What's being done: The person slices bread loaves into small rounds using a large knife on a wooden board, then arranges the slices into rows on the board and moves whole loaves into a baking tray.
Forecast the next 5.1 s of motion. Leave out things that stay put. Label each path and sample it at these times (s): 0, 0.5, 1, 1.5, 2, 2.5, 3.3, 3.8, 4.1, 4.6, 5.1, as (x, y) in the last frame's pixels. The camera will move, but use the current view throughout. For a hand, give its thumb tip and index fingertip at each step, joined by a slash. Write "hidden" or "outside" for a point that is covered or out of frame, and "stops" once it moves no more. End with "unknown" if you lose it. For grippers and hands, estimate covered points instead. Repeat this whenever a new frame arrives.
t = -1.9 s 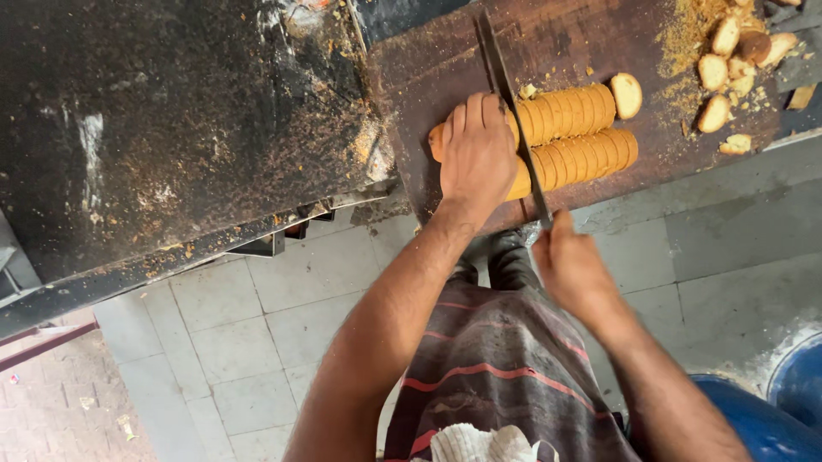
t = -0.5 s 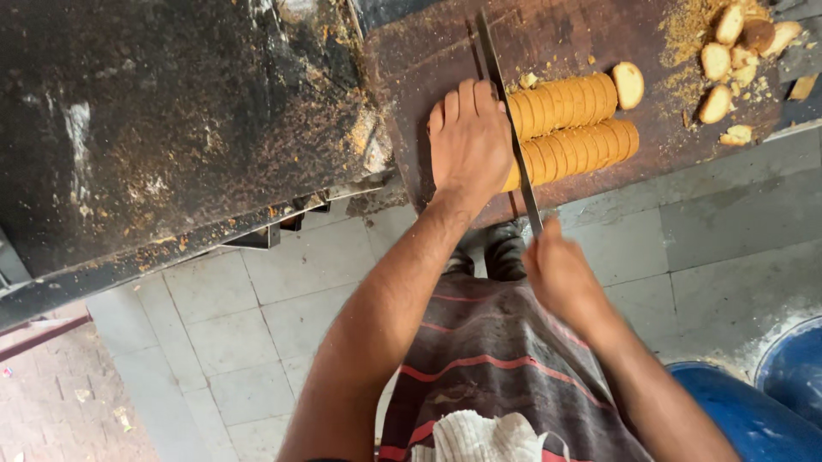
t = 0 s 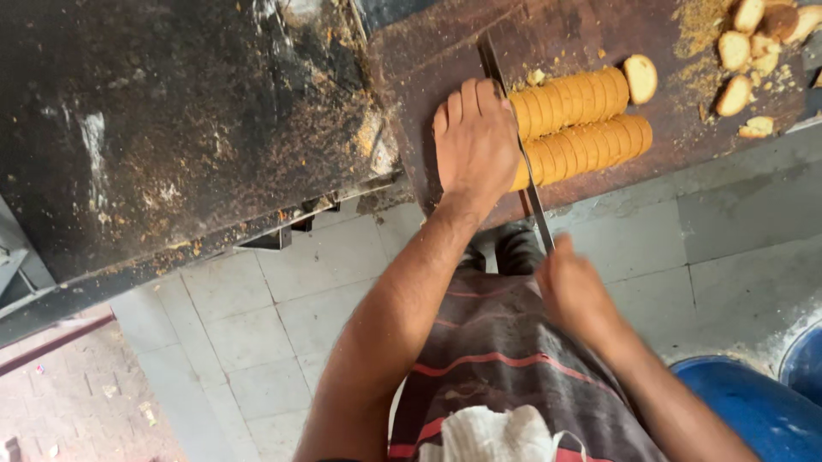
large knife: (521, 154) (531, 123) (535, 177) (529, 159) (519, 142) (518, 156) (528, 164) (532, 161) (522, 121) (524, 153) (530, 188)
right hand: (545, 270)/(559, 262) (551, 232)/(570, 228) (548, 272)/(566, 260) (539, 264)/(559, 255) (528, 255)/(545, 256) (529, 259)/(547, 252) (540, 263)/(549, 255) (548, 253)/(555, 254) (551, 234)/(565, 239) (537, 266)/(554, 262) (538, 280)/(555, 272)

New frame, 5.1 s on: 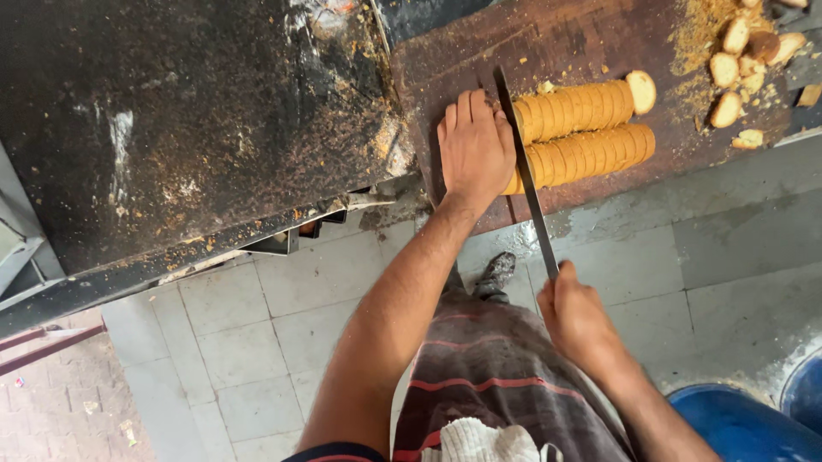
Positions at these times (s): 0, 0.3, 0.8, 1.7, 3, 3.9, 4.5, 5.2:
large knife: (530, 189) (511, 126) (514, 137) (528, 126) (511, 140) (512, 136) (525, 200) (504, 132)
left hand: (501, 114)/(484, 92) (499, 113)/(485, 94) (499, 115)/(489, 100) (500, 117)/(490, 105) (498, 122)/(492, 109) (497, 123)/(489, 110) (491, 129)/(486, 109) (493, 131)/(487, 117)
right hand: (538, 279)/(555, 271) (531, 238)/(545, 232) (534, 249)/(551, 245) (545, 231)/(560, 227) (527, 251)/(542, 245) (529, 243)/(546, 233) (537, 293)/(554, 282) (518, 254)/(535, 239)

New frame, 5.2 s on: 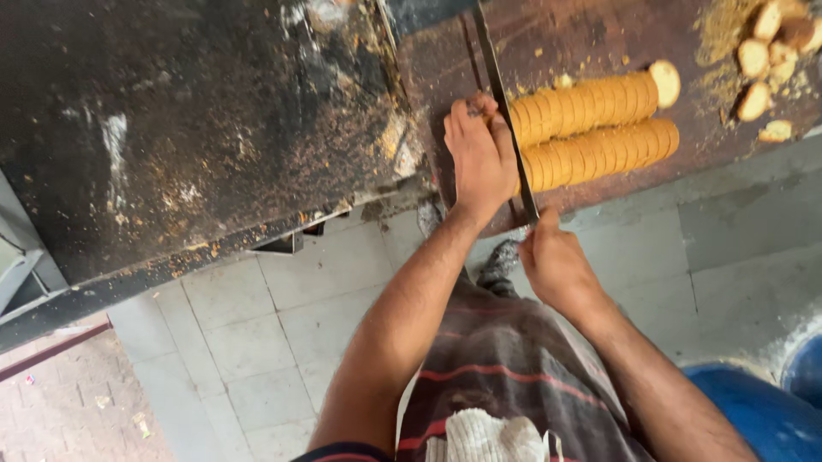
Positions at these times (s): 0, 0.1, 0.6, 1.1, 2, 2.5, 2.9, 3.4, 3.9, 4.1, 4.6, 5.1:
large knife: (509, 122) (527, 182) (532, 216) (532, 222) (510, 131) (501, 122) (501, 131) (501, 139) (503, 155) (527, 234) (592, 156) (592, 192)
rounded bread end piece: hidden hidden hidden hidden hidden hidden hidden hidden hidden hidden (493, 137) (476, 136)
left hand: (497, 122)/(491, 108) (497, 120)/(490, 104) (496, 119)/(492, 106) (496, 118)/(490, 109) (490, 126)/(488, 107) (490, 125)/(486, 109) (492, 125)/(488, 114) (492, 122)/(489, 109) (492, 125)/(487, 112) (491, 126)/(486, 112) (475, 111)/(475, 100) (481, 148)/(469, 115)
right hand: (525, 246)/(543, 230) (543, 284)/(558, 268) (550, 300)/(564, 285) (549, 315)/(560, 300) (534, 249)/(549, 240) (524, 244)/(540, 232) (520, 243)/(536, 228) (522, 247)/(538, 236) (522, 268)/(539, 254) (545, 309)/(557, 298) (598, 273)/(611, 266) (610, 305)/(613, 298)

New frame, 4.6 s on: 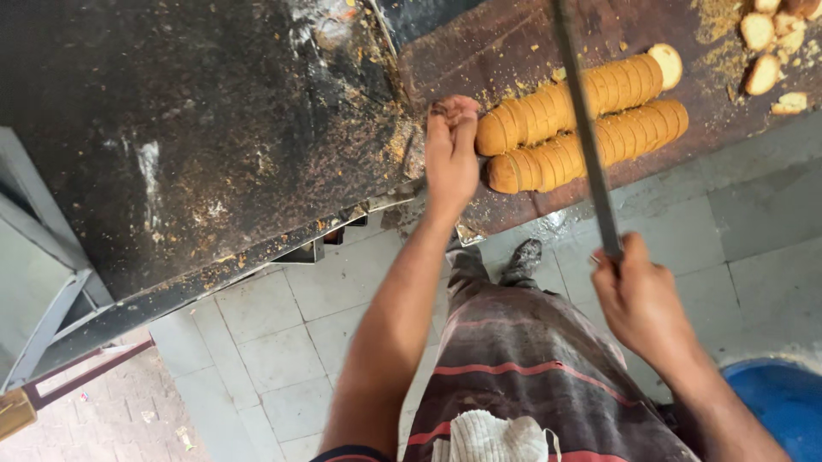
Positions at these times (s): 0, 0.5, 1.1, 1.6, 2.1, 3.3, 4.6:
large knife: (590, 148) (592, 183) (535, 149) (522, 108) (490, 157) (511, 188) (511, 179)
rounded bread end piece: (489, 135) (472, 136) (494, 169) (494, 179) (495, 178) (502, 178) (507, 167)
left hand: (470, 111)/(469, 100) (478, 147)/(464, 115) (499, 186)/(483, 152) (503, 199)/(484, 160) (493, 185)/(483, 164) (496, 179)/(480, 176) (492, 174)/(484, 175)
right hand: (603, 263)/(616, 256) (618, 296)/(622, 289) (550, 244)/(563, 243) (529, 188)/(549, 186) (532, 245)/(547, 245) (537, 288)/(552, 274) (540, 277)/(555, 270)

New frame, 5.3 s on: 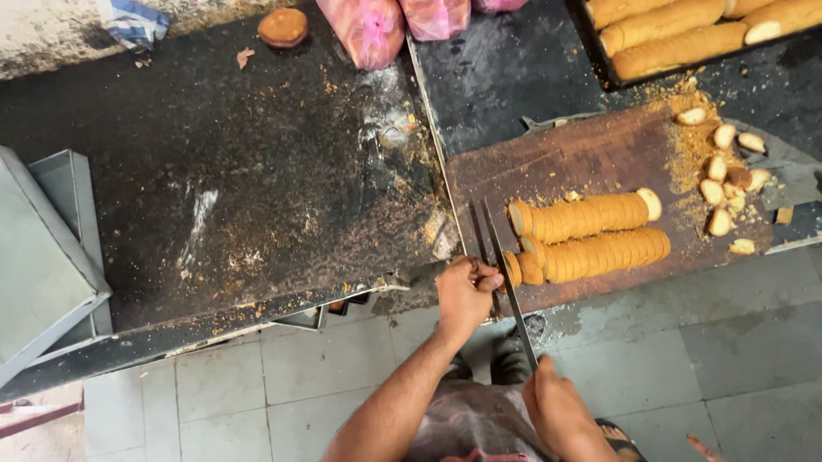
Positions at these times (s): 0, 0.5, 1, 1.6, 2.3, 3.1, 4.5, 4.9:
large knife: (514, 298) (511, 285) (498, 272) (496, 272) (746, 172) (734, 170) (728, 184) (728, 184)
rounded bread end piece: (509, 269) (509, 266) (507, 273) (509, 273) (511, 282) (512, 292) hidden hidden
left hand: (497, 272)/(491, 271) (496, 273)/(492, 272) (495, 278)/(492, 275) (499, 277)/(493, 274) (620, 262)/(603, 230) (530, 315)/(508, 277) (540, 245)/(526, 200) (557, 258)/(528, 209)
right hand: (527, 374)/(539, 365) (522, 364)/(536, 359) (510, 350)/(525, 338) (508, 342)/(517, 324) (747, 243)/(767, 226) (723, 236)/(773, 199) (638, 231)/(649, 189) (618, 243)/(614, 188)

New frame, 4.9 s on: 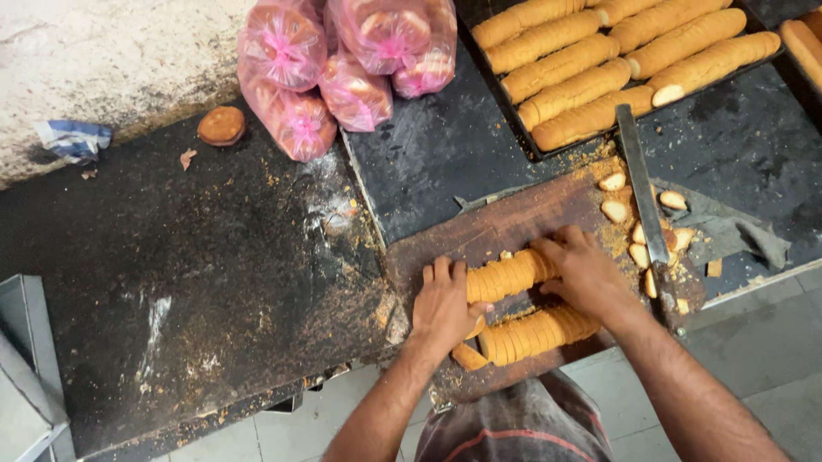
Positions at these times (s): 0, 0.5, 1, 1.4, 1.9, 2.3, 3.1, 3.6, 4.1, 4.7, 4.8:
large knife: (647, 212) (647, 212) (647, 212) (647, 212) (647, 212) (647, 212) (628, 210) (638, 216) (550, 322) (463, 334) (461, 334)
sliced bread loaf: (507, 276) (507, 283) (538, 23) (513, 15) (519, 12) hidden hidden hidden hidden hidden hidden
rounded bread end piece: (469, 357) (469, 357) (469, 357) (469, 357) (469, 357) (469, 357) (452, 363) (447, 360) (451, 344) (460, 346) (459, 345)
round bread slice: (477, 327) (477, 327) (477, 327) (477, 327) (477, 327) (477, 327) (477, 327) (443, 318) (457, 298) stops
left hand: (490, 310)/(457, 265) (488, 316)/(472, 272) (511, 60)/(505, 5) (486, 42)/(473, 24) (505, 108)/(492, 76) (460, 296)/(447, 265) (474, 375)/(434, 337) (448, 316)/(434, 295) (456, 358)/(437, 339) (454, 349)/(444, 339) (452, 349)/(444, 342)
right hand: (543, 290)/(530, 239) (546, 290)/(524, 245) (563, 37)/outside (534, 28)/(525, 1) (558, 27)/outside (605, 290)/(611, 268) (629, 308)/(652, 311) (658, 304)/(667, 294) (567, 417)/(569, 398) (489, 416)/(500, 418) (486, 415)/(498, 420)

